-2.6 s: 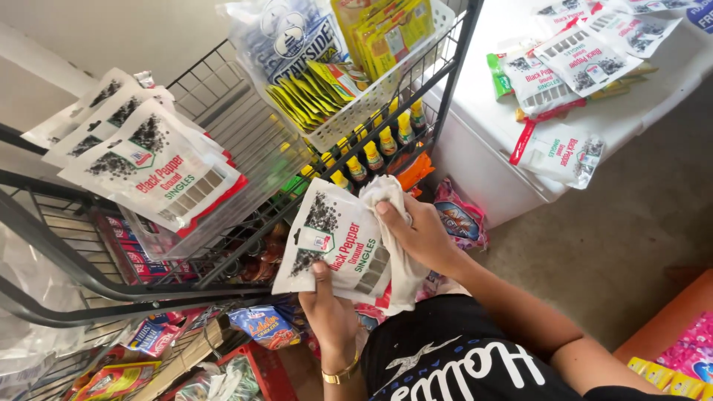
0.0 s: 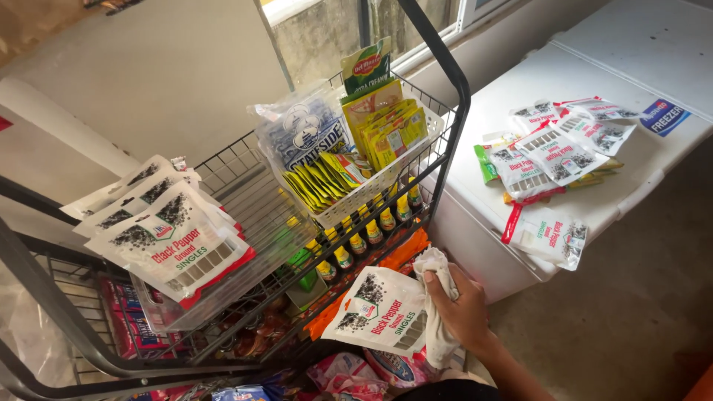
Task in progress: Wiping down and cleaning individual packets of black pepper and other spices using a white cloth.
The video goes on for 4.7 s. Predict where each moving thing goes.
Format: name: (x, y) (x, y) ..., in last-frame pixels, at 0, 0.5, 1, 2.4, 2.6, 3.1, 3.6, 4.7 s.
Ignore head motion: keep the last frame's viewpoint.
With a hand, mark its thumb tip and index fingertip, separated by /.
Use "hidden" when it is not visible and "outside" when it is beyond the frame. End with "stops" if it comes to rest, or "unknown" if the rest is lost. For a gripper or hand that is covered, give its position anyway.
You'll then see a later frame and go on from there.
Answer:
white cloth: (438, 306) (435, 303) (433, 310) (410, 323) (424, 323) (428, 319) (465, 323) (506, 292)
white black pepper singles packet: (381, 312) (379, 312) (377, 304) (342, 314) (354, 320) (290, 293) (190, 234) (185, 243)
right hand: (429, 274)/(432, 269) (423, 273)/(427, 270) (430, 267)/(425, 264) (399, 320)/(396, 302) (410, 333)/(407, 304) (409, 333)/(416, 303) (449, 320)/(460, 296) (520, 253)/(519, 253)

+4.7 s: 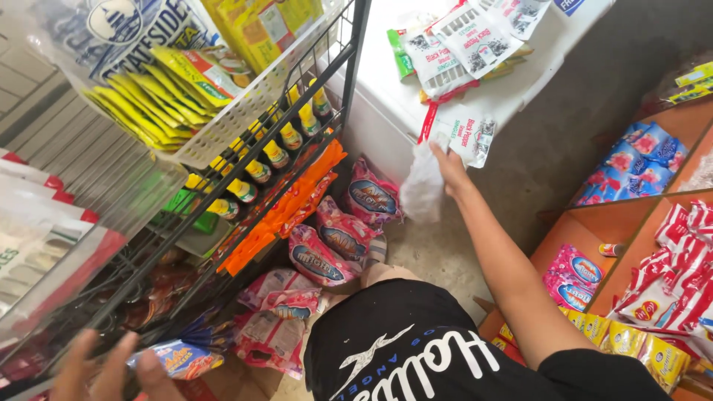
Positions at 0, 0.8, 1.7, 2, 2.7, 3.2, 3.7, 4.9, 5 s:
white cloth: (423, 184) (465, 132) (368, 262) (274, 306) (280, 287) (283, 301) (316, 265) (332, 253) (325, 202)
white black pepper singles packet: (476, 39) (476, 65) (320, 234) (311, 249) (297, 252) (286, 265) (280, 288) (244, 278) (286, 281)
right hand: (432, 142)/(431, 141) (485, 87)/(485, 72) (310, 305)/(287, 277) (287, 307)/(263, 279) (291, 285)/(272, 254) (294, 300)/(272, 270) (300, 276)/(290, 236) (319, 259)/(317, 235) (329, 242)/(323, 216)

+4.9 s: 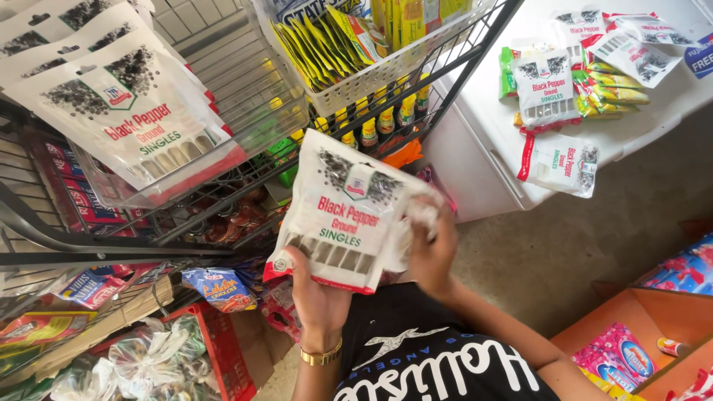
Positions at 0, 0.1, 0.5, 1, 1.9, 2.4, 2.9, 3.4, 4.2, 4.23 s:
white cloth: (414, 226) (421, 180) (407, 235) (394, 238) (412, 225) (416, 233) (481, 224) (428, 254) (414, 284) (417, 285)
white black pepper singles packet: (343, 214) (375, 230) (360, 241) (369, 207) (380, 239) (383, 210) (435, 237) (412, 231) (362, 276) (363, 274)
left hand: (291, 246)/(322, 215) (309, 241)/(335, 221) (360, 240)/(368, 227) (372, 242)/(374, 225) (394, 266)/(382, 234) (364, 229)/(377, 214) (430, 241)/(439, 226) (398, 254)/(413, 249) (331, 272)/(350, 243) (340, 279)/(353, 248)
right hand: (401, 227)/(405, 205) (414, 216)/(413, 192) (377, 235)/(387, 197) (383, 239)/(394, 191) (393, 205)/(390, 175) (392, 239)/(389, 211) (471, 213)/(491, 173) (440, 262)/(460, 223) (406, 221)/(401, 216) (409, 218)/(405, 213)

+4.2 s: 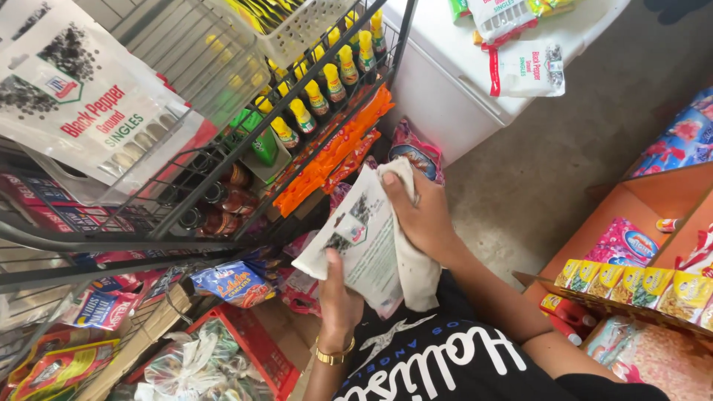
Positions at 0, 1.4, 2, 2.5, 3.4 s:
white cloth: (412, 239) (407, 235) (414, 195) (360, 226) (377, 230)
white black pepper singles packet: (359, 243) (337, 196) (358, 190) (352, 170) (307, 229)
left hand: (336, 253)/(343, 221) (358, 217)/(354, 201) (347, 231)/(375, 206) (329, 222)/(357, 208) (313, 244)/(303, 228)
right hand: (388, 175)/(384, 172) (414, 237)/(406, 205) (387, 246)/(370, 199) (369, 260)/(348, 242) (368, 220)/(364, 205)

